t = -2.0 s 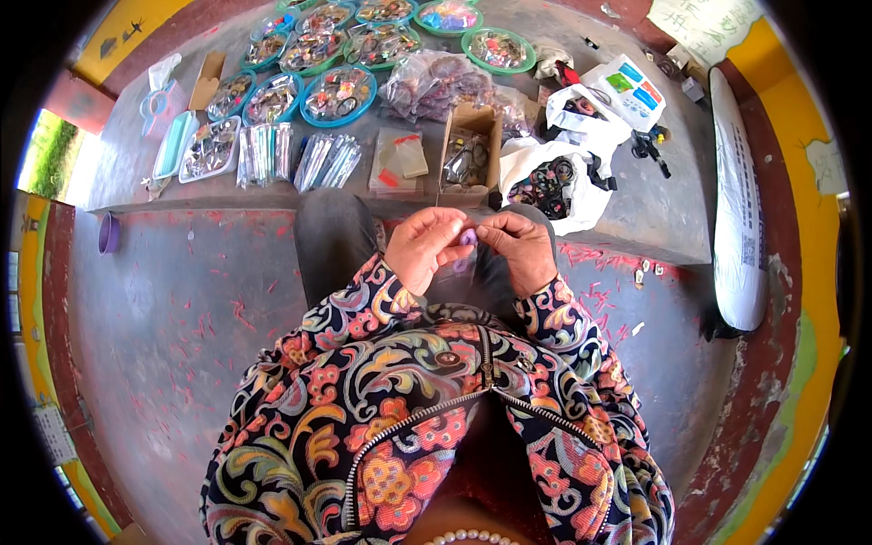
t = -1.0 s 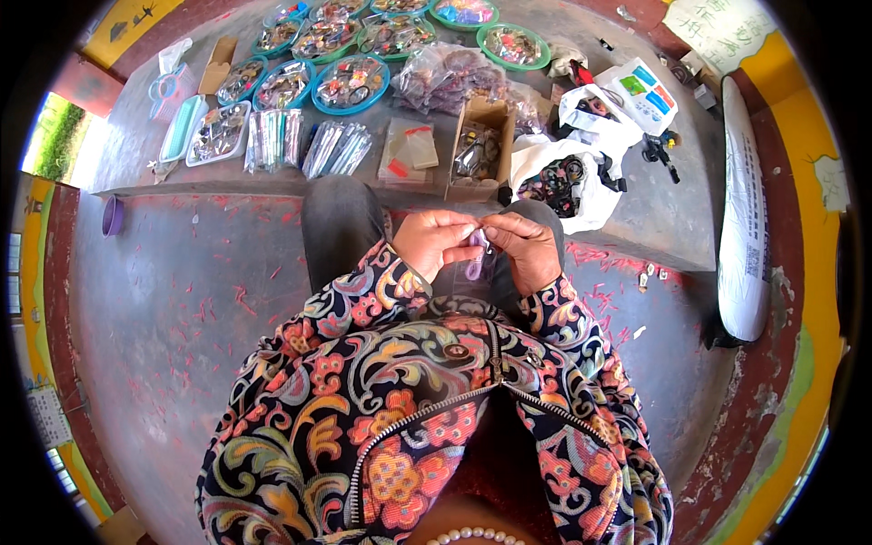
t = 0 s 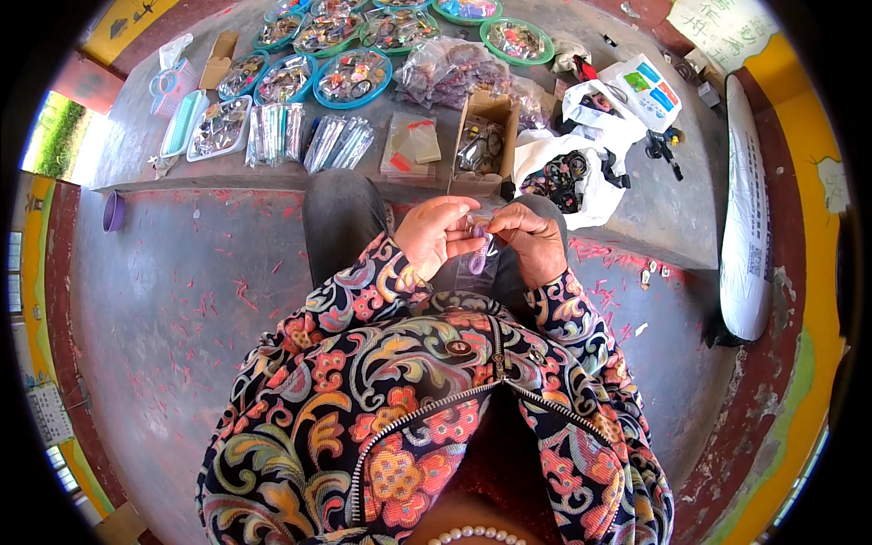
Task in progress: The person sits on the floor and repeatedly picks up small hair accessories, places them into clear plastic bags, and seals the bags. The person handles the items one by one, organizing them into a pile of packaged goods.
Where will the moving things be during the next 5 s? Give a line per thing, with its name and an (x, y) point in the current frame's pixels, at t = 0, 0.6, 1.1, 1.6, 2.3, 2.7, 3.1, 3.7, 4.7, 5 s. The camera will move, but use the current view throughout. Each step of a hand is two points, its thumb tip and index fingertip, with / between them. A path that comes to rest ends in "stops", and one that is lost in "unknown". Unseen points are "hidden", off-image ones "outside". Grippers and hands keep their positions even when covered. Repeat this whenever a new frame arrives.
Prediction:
clear bag with purple hair tie: (478, 252) (476, 252) (475, 247) (476, 248) (476, 250) (476, 246) (483, 211) (478, 222) (477, 205) (474, 206)
left hand: (463, 210)/(476, 206) (467, 219)/(478, 219) (469, 216)/(480, 216) (466, 217)/(479, 220) (478, 227)/(487, 228) (479, 231)/(484, 228) (476, 250)/(496, 241) (467, 205)/(477, 204) (461, 201)/(471, 200) (463, 211)/(470, 208)

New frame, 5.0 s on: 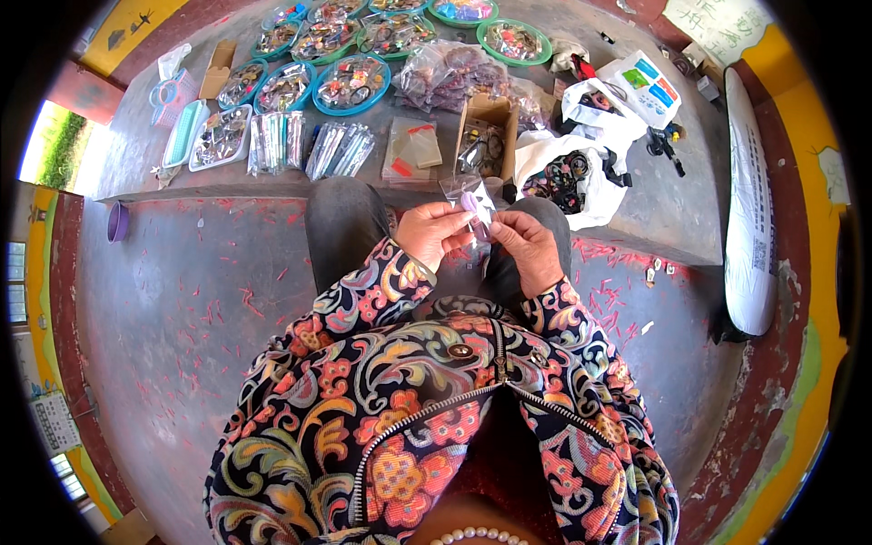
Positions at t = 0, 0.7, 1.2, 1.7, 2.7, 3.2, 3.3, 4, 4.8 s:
clear bag with purple hair tie: (474, 210) (483, 225) (493, 225) (497, 235) (498, 237) (503, 236) (499, 235) (486, 232) (487, 200)
left hand: (463, 215)/(470, 211) (472, 221)/(480, 225) (491, 252)/(494, 249) (488, 251)/(487, 253) (483, 254)/(481, 261) (489, 254)/(491, 248) (493, 252)/(495, 244) (488, 241)/(491, 242) (472, 221)/(478, 223)
right hand: (496, 224)/(491, 222) (502, 221)/(497, 219) (512, 214)/(507, 217) (512, 214)/(508, 215) (521, 213)/(517, 214) (520, 211)/(518, 214) (509, 215)/(507, 219) (499, 220)/(492, 222) (496, 225)/(490, 230)

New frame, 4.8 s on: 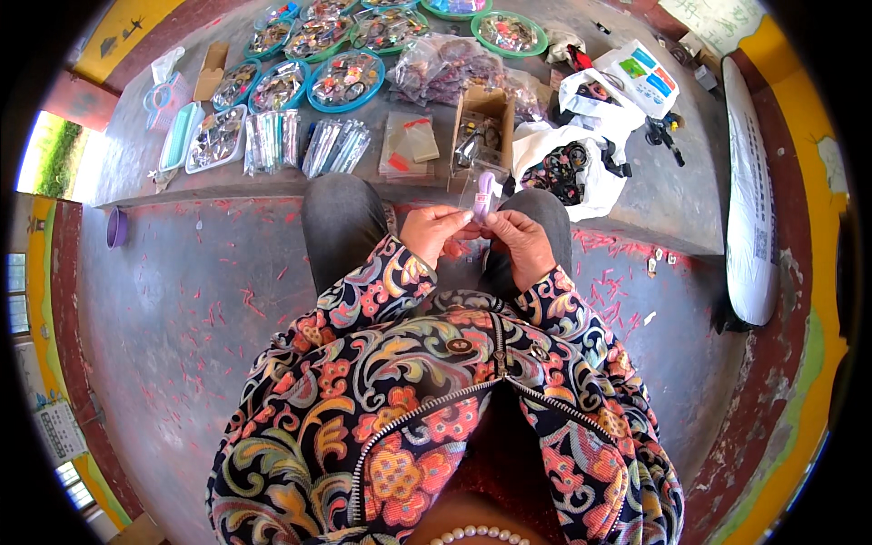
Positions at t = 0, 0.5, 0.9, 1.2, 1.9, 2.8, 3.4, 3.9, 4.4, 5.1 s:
clear bag with purple hair tie: (484, 193) (483, 195) (475, 207) (464, 212) (454, 223) (485, 153) (474, 151) stops
left hand: (469, 214)/(476, 216) (465, 212)/(471, 219) (465, 223)/(474, 220) (464, 230)/(467, 225) (449, 211)/(458, 215) (428, 206)/(436, 202) (413, 225)/(421, 228) (378, 149)/(383, 152) (408, 165)/(397, 164) (408, 164)/(402, 160)
right hand: (493, 218)/(488, 223) (491, 222)/(489, 226) (485, 235)/(486, 241) (477, 240)/(479, 246) (470, 246)/(472, 249) (499, 157)/(495, 161) (491, 155)/(490, 163) (493, 221)/(488, 208) (501, 216)/(496, 205) (497, 215)/(491, 204)

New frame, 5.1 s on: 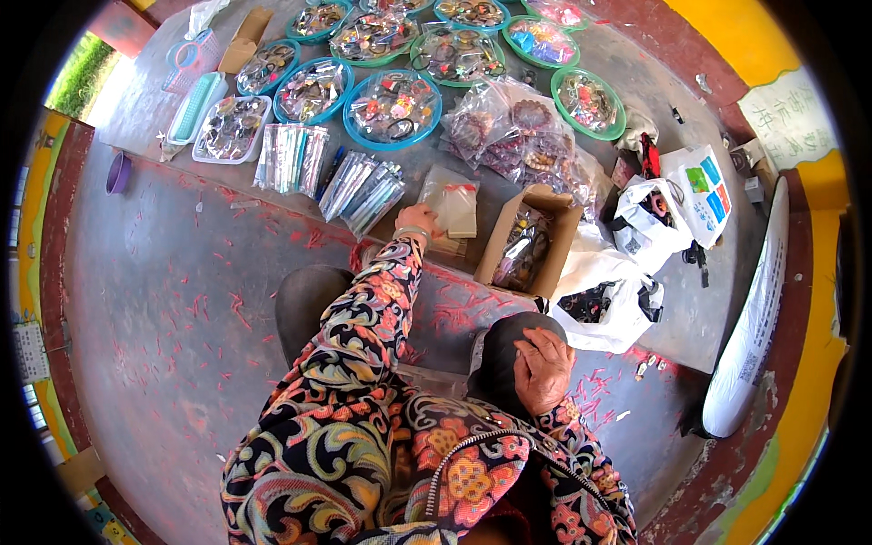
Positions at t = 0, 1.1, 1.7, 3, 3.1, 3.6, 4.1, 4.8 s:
clear plastic bag with red strip: (436, 225) (505, 339) (486, 383) (486, 389) (485, 390) (502, 374) (511, 382) (498, 384)
left hand: (439, 225)/(433, 217) (488, 349)/(493, 355) (493, 369)/(493, 362) (486, 384)/(490, 377) (487, 385)/(492, 377) (480, 375)/(489, 363) (485, 381)/(492, 378) (483, 381)/(478, 378)
right hand: (525, 356)/(522, 345) (523, 371)/(531, 354) (505, 370)/(496, 365) (505, 388)/(505, 389) (503, 388)/(508, 391) (522, 380)/(532, 387) (521, 395)/(521, 394) (516, 383)/(517, 383)

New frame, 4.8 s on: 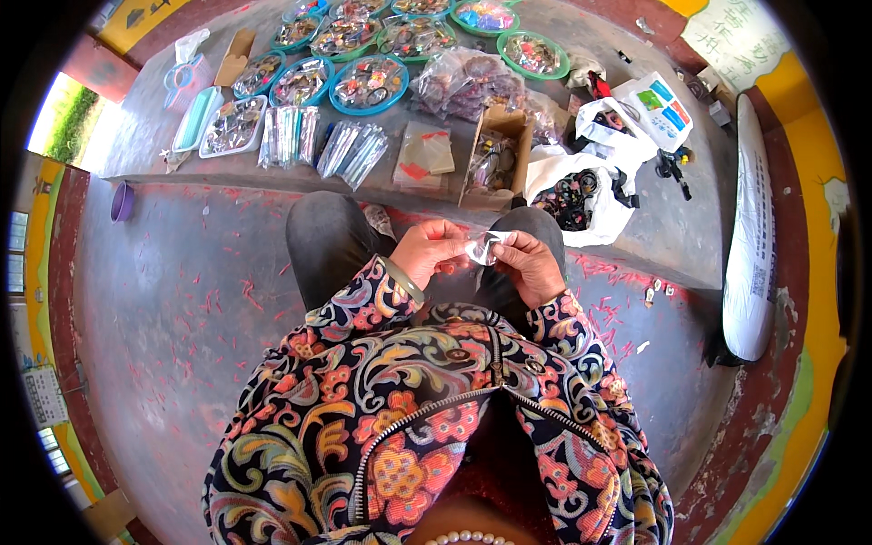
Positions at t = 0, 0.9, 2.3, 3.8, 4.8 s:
left hand: (465, 241)/(461, 243) (464, 229)/(455, 241) (488, 255)/(484, 257) (468, 267)/(479, 256) (472, 250)/(475, 235)
right hand: (500, 247)/(501, 248) (502, 243)/(504, 251) (484, 281)/(493, 281) (485, 261)/(470, 264) (488, 262)/(487, 259)

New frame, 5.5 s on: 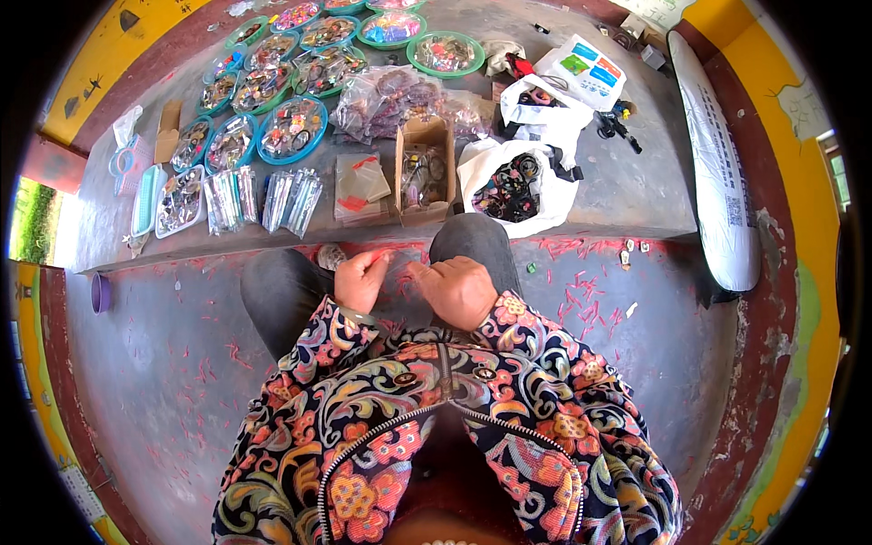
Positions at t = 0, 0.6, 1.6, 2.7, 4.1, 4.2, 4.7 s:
clear plastic bag with red strip: (392, 268) (381, 263) (386, 263) (382, 265) (417, 301) (419, 303) (422, 306)
dark hair tie with green ornament: hidden hidden (532, 209) (551, 158) (408, 277) (412, 280) (417, 286)
left hand: (385, 257)/(387, 252) (372, 255)/(374, 251) (381, 257)/(382, 255) (376, 263)/(375, 259) (402, 283)/(408, 277) (404, 284)/(411, 277) (409, 288)/(417, 278)
right hand: (429, 283)/(418, 268) (544, 204)/(541, 198) (532, 205)/(531, 204) (559, 158)/(555, 158) (429, 279)/(420, 274) (434, 281)/(429, 279) (429, 282)/(433, 282)

